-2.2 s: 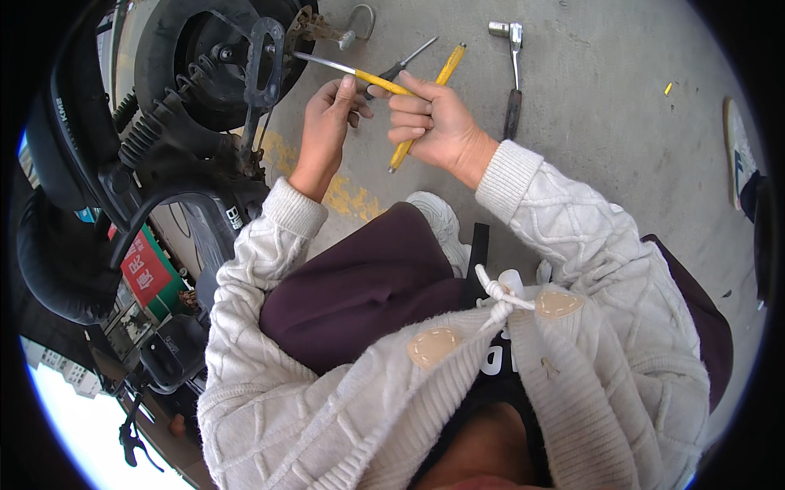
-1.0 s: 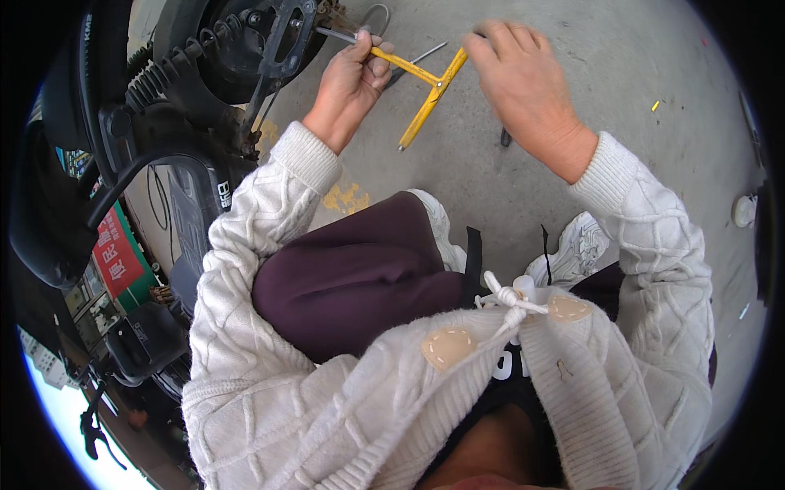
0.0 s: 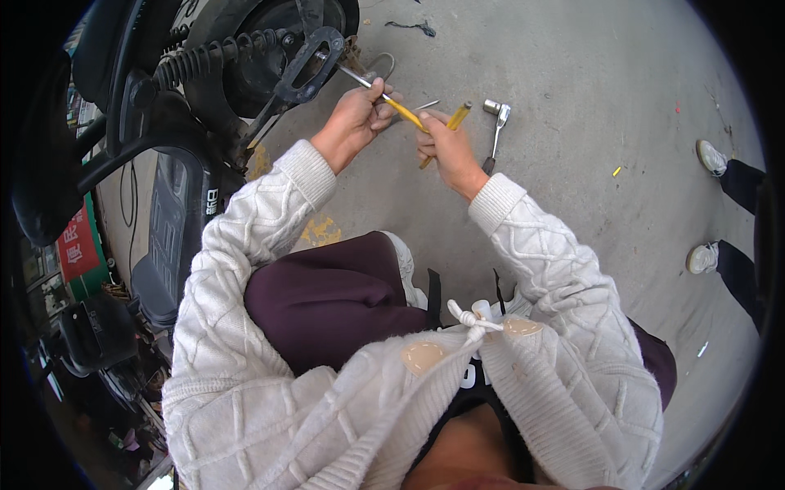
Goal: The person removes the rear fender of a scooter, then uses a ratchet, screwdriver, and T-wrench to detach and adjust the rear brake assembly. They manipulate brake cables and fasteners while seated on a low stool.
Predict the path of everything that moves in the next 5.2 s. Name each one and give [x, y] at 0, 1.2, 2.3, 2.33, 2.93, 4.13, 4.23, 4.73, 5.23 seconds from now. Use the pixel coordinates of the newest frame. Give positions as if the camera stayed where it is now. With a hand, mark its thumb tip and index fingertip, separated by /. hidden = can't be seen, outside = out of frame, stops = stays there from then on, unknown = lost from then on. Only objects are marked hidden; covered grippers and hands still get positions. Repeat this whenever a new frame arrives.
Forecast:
yellow T-handle socket wrench: [400, 109] [413, 105] [414, 114] stops
left hand: [376, 80]/[388, 92] [382, 73]/[395, 85] [401, 86]/[412, 100] [401, 86]/[412, 99] [400, 84]/[413, 97] [401, 82]/[416, 97] [399, 81]/[414, 96] [393, 79]/[408, 92] [393, 81]/[406, 92]
right hand: [417, 115]/[407, 116] [439, 135]/[450, 121] [439, 115]/[418, 125] [442, 116]/[421, 127] [438, 108]/[423, 129] [455, 129]/[465, 112] [432, 128]/[438, 114] [452, 136]/[463, 114] [462, 117]/[436, 134]

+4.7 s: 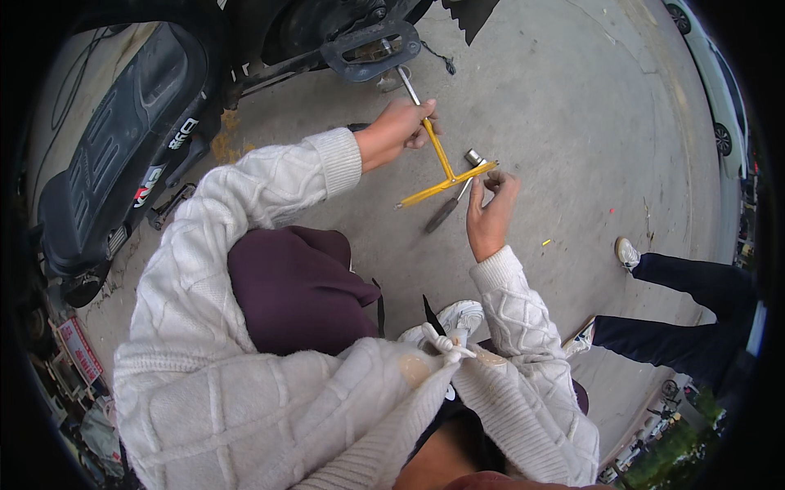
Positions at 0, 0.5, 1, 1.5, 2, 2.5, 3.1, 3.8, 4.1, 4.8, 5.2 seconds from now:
yellow T-handle socket wrench: [434, 138] [431, 140] [435, 142] [435, 141] [433, 149] [435, 146] [435, 144] [421, 144] [414, 137] [412, 145] [416, 134]
left hand: [430, 102]/[433, 119] [426, 103]/[430, 118] [424, 100]/[430, 116] [422, 93]/[427, 109] [436, 126]/[440, 144] [433, 122]/[438, 141] [434, 117]/[441, 135] [418, 113]/[421, 129] [409, 110]/[407, 127] [409, 114]/[400, 131] [411, 108]/[400, 124]
right hand: [459, 176]/[473, 162] [468, 163]/[434, 165] [441, 172]/[448, 161] [452, 189]/[472, 171] [461, 168]/[442, 177] [456, 166]/[434, 169] [459, 164]/[448, 179] [433, 186]/[447, 168] [423, 182]/[438, 159] [437, 167]/[413, 165] [423, 164]/[426, 162]

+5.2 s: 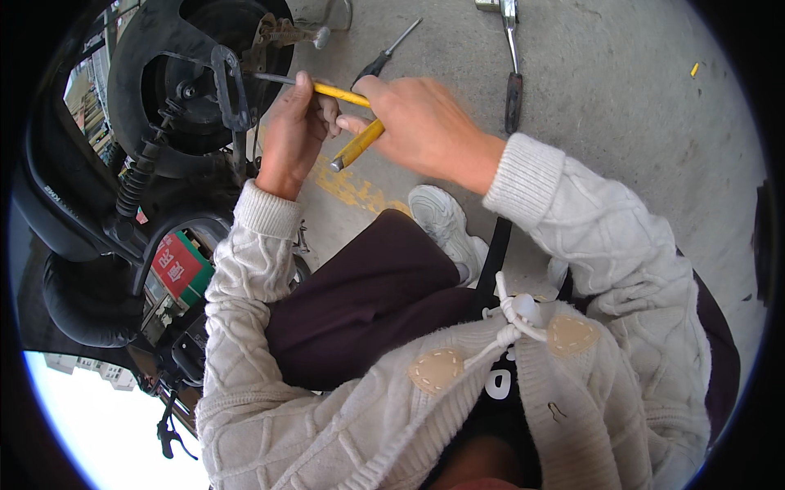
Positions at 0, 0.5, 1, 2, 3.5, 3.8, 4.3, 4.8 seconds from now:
yellow T-handle socket wrench: [335, 93] [336, 104] [328, 110] [359, 77] [373, 73] [373, 72] [394, 68] [382, 76]
left hand: [304, 80]/[321, 95] [253, 113]/[213, 99] [252, 112]/[216, 98] [270, 104]/[226, 91] [358, 68]/[385, 79] [369, 62]/[395, 74] [359, 64]/[385, 83] [341, 61]/[370, 77]
right hand: [365, 118]/[378, 102] [355, 99]/[327, 122] [342, 121]/[328, 133] [383, 98]/[378, 74] [437, 66]/[436, 82] [426, 100]/[444, 65] [460, 80]/[466, 79] [437, 106]/[460, 77]

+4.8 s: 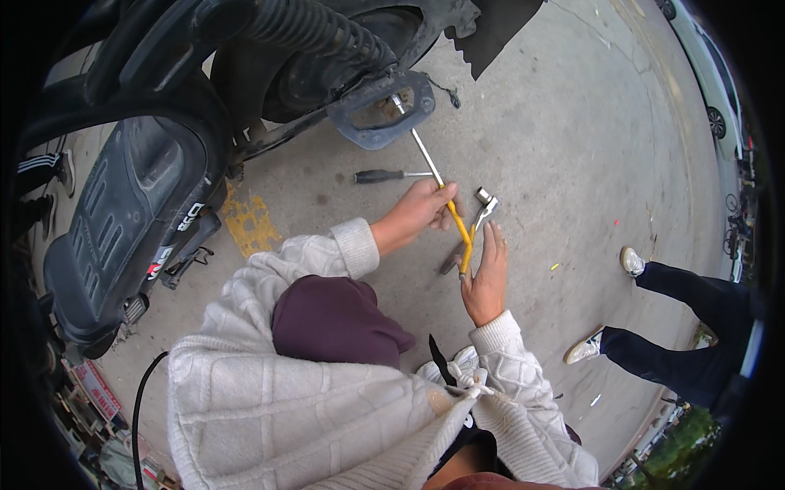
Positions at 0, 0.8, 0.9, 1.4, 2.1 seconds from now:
left hand: [455, 184]/[458, 206] [444, 169]/[451, 195] [445, 169]/[452, 196] [440, 166]/[446, 185] [420, 143]/[431, 151]

